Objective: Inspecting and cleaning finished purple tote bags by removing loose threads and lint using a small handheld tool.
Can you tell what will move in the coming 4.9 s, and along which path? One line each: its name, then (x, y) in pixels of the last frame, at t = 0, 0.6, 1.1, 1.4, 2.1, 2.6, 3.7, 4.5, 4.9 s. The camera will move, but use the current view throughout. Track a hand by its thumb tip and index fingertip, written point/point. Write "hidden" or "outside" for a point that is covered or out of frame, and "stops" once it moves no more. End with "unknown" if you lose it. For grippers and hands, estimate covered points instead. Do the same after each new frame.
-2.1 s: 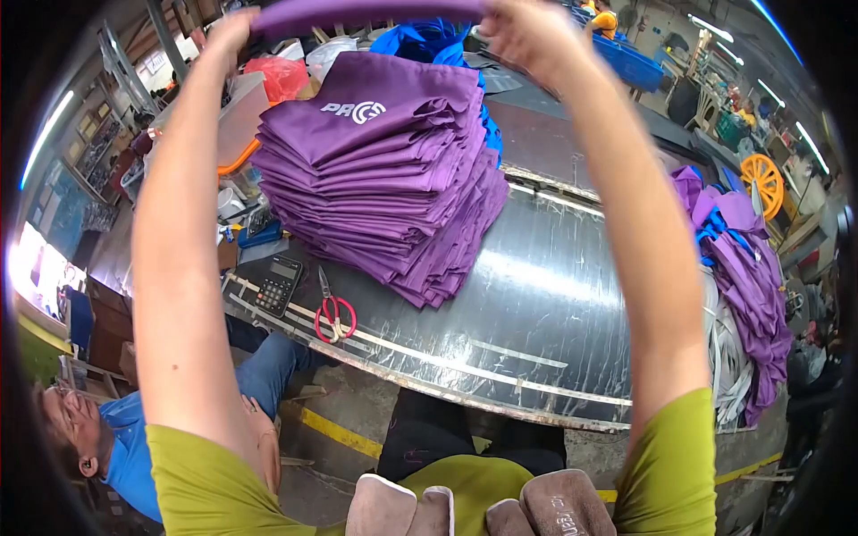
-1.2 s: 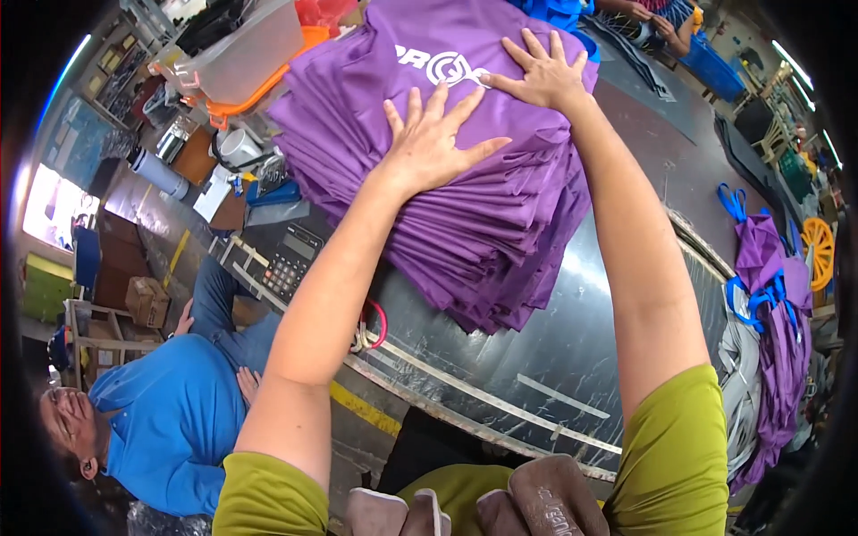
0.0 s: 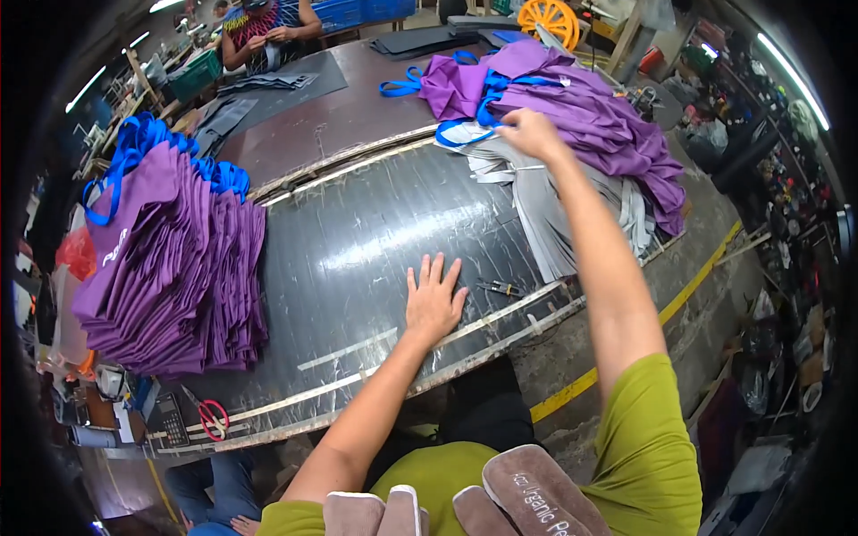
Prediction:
purple tote bag with blue handles: (583, 107) (551, 97) (456, 130) (456, 130) (464, 127) (371, 337) (255, 337) (320, 391) (323, 362)
left hand: (466, 289)/(456, 258) (472, 298)/(460, 263) (356, 252)/(332, 232) (408, 205)/(405, 197) (438, 170)/(436, 162) (377, 416)/(386, 413) (173, 242)/(174, 244) (316, 387)/(309, 380) (267, 396)/(269, 396)
right hand: (495, 130)/(503, 120) (556, 60)/(551, 55) (614, 386)/(572, 336) outside (697, 526)/(673, 528) (522, 394)/(500, 365) (507, 158)/(504, 160) (458, 307)/(463, 312) (515, 300)/(513, 314)

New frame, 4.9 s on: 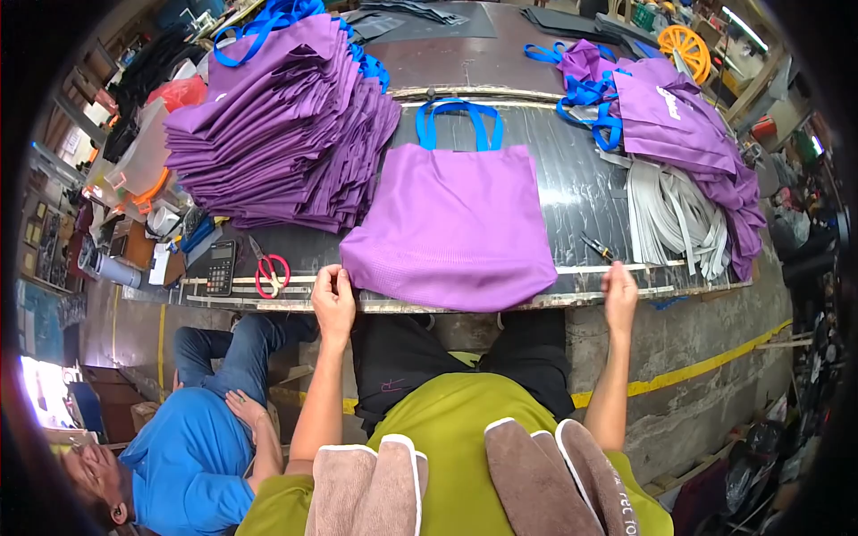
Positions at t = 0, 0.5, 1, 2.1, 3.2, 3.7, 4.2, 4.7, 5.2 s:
purple tote bag with blue handles: (453, 225) hidden (505, 222) (481, 173) (469, 186) stops
small black thread snips: (599, 249) (599, 249) (599, 249) (599, 249) (544, 269) (532, 273) (531, 273) (533, 274) (553, 257)
left hand: (341, 270)/(341, 271) (278, 236)/(256, 216) (314, 58)/(313, 55) (522, 246)/(530, 238) (504, 269)/(502, 264) (505, 271)/(504, 266) stops
right hand: (607, 263)/(599, 277) (642, 268)/(640, 266) (632, 80)/(619, 88) (541, 253)/(545, 251) (539, 264)/(548, 258) (527, 273)/(539, 269) (527, 275)/(539, 271) (528, 276)/(540, 272) (540, 256)/(545, 256)

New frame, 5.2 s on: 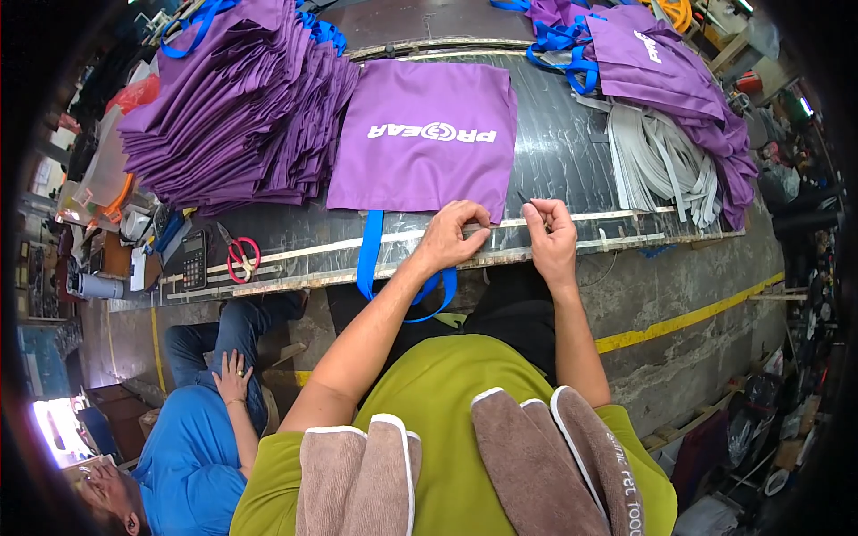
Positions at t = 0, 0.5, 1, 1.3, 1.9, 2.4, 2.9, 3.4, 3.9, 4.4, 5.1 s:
small black thread snips: (534, 208) (525, 230) (512, 230) (510, 230) (516, 217) (501, 226) (507, 224) (527, 218) (504, 214) (495, 218) (522, 222)
left hand: (486, 230)/(484, 220) (491, 225)/(488, 219) (487, 227)/(484, 220) (487, 228)/(484, 220) (477, 213)/(476, 210) (474, 207)/(472, 207) (468, 206)/(465, 197) (477, 203)/(474, 204) (467, 191)/(466, 198) (467, 188)/(470, 196) (429, 155)/(432, 158)
right hand: (520, 208)/(525, 207) (513, 227)/(527, 215) (509, 232)/(518, 225) (508, 231)/(518, 227) (505, 222)/(514, 206) (498, 229)/(508, 224) (501, 227)/(509, 213) (510, 211)/(518, 206) (483, 213)/(495, 202) (476, 215)/(482, 208) (504, 221)/(505, 209)

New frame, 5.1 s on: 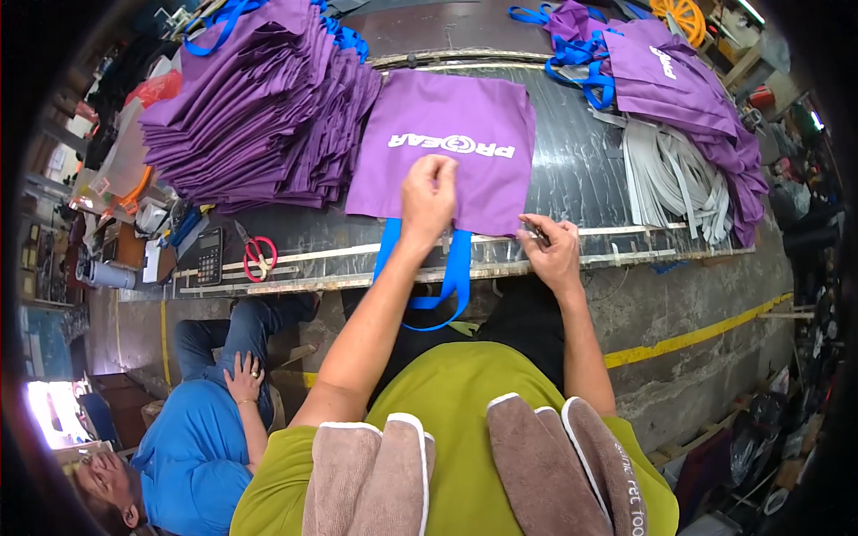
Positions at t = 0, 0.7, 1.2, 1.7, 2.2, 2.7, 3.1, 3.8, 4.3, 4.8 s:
purple tote bag with blue handles: (446, 147) (479, 147) stops
small black thread snips: (535, 233) (513, 221) (473, 254) (457, 252) (456, 252) (456, 252) (455, 240) (479, 221) (460, 255) (458, 255)
left hand: (446, 165)/(449, 168) (432, 260)/(421, 246) (431, 247)/(430, 243) (428, 243)/(427, 241) (428, 243)/(427, 240) (428, 242)/(427, 240) (420, 238)/(423, 232) (433, 249)/(432, 246) stops
right hand: (517, 232)/(519, 220) (502, 224)/(511, 207) (465, 256)/(471, 243) (451, 255)/(462, 249) (450, 253)/(459, 247) (448, 252)/(458, 245) (457, 242)/(455, 226) (468, 223)/(476, 219) (451, 259)/(463, 256) (449, 258)/(460, 254)

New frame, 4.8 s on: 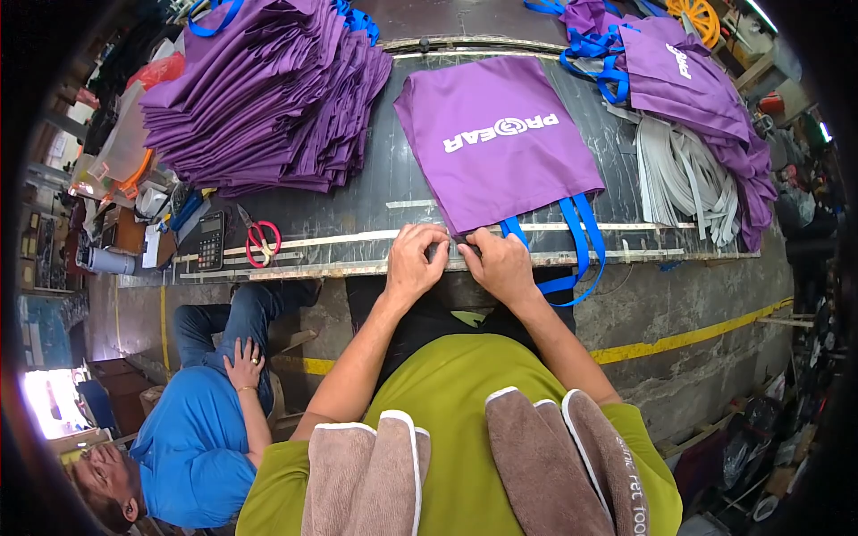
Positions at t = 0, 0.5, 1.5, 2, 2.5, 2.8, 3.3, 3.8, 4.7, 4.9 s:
purple tote bag with blue handles: (499, 135) (497, 134) (477, 169) (477, 169) (468, 169) (463, 169) (464, 170) stops
small black thread snips: (469, 244) (472, 227) (498, 220) (506, 216) (575, 268) (569, 263) (581, 266) (554, 230) (570, 226) (563, 220)
left hand: (443, 242)/(441, 238) (443, 238)/(442, 235) (471, 205)/(469, 203) (467, 206)/(467, 205) (384, 180)/(389, 163) (514, 263)/(525, 229) (512, 249)/(519, 235) (507, 234)/(521, 227) (535, 209)/(536, 213) (535, 212)/(535, 216)
right hand: (461, 248)/(472, 244) (464, 238)/(474, 222) (492, 225)/(501, 214) (503, 218)/(512, 212) (549, 274)/(558, 249) (546, 255)/(551, 251) (563, 258)/(574, 240) (543, 227)/(548, 226) (553, 223)/(565, 214) (557, 223)/(568, 216)

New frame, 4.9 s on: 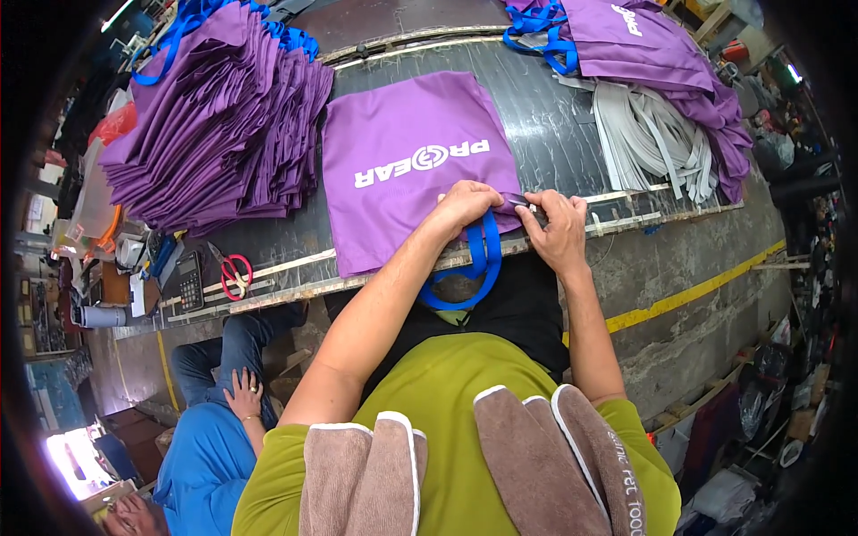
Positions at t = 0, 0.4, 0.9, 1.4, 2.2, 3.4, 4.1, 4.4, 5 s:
small black thread snips: (524, 204) (520, 204) (534, 208) (526, 215) (530, 221) (523, 250) (522, 252) (519, 251) (530, 232)
left hand: (497, 199)/(498, 203) (497, 202)/(500, 205) (501, 205)/(502, 208) (500, 209)/(499, 210) (502, 217)/(501, 213) (493, 237)/(490, 229) (492, 236)/(487, 231) (491, 235)/(487, 230) (502, 224)/(502, 216)
right hand: (519, 208)/(530, 199) (517, 210)/(526, 205) (520, 208)/(530, 207) (517, 213)/(525, 210) (515, 219)/(524, 214) (510, 244)/(520, 246) (506, 243)/(513, 247) (503, 244)/(514, 245) (520, 228)/(525, 223)

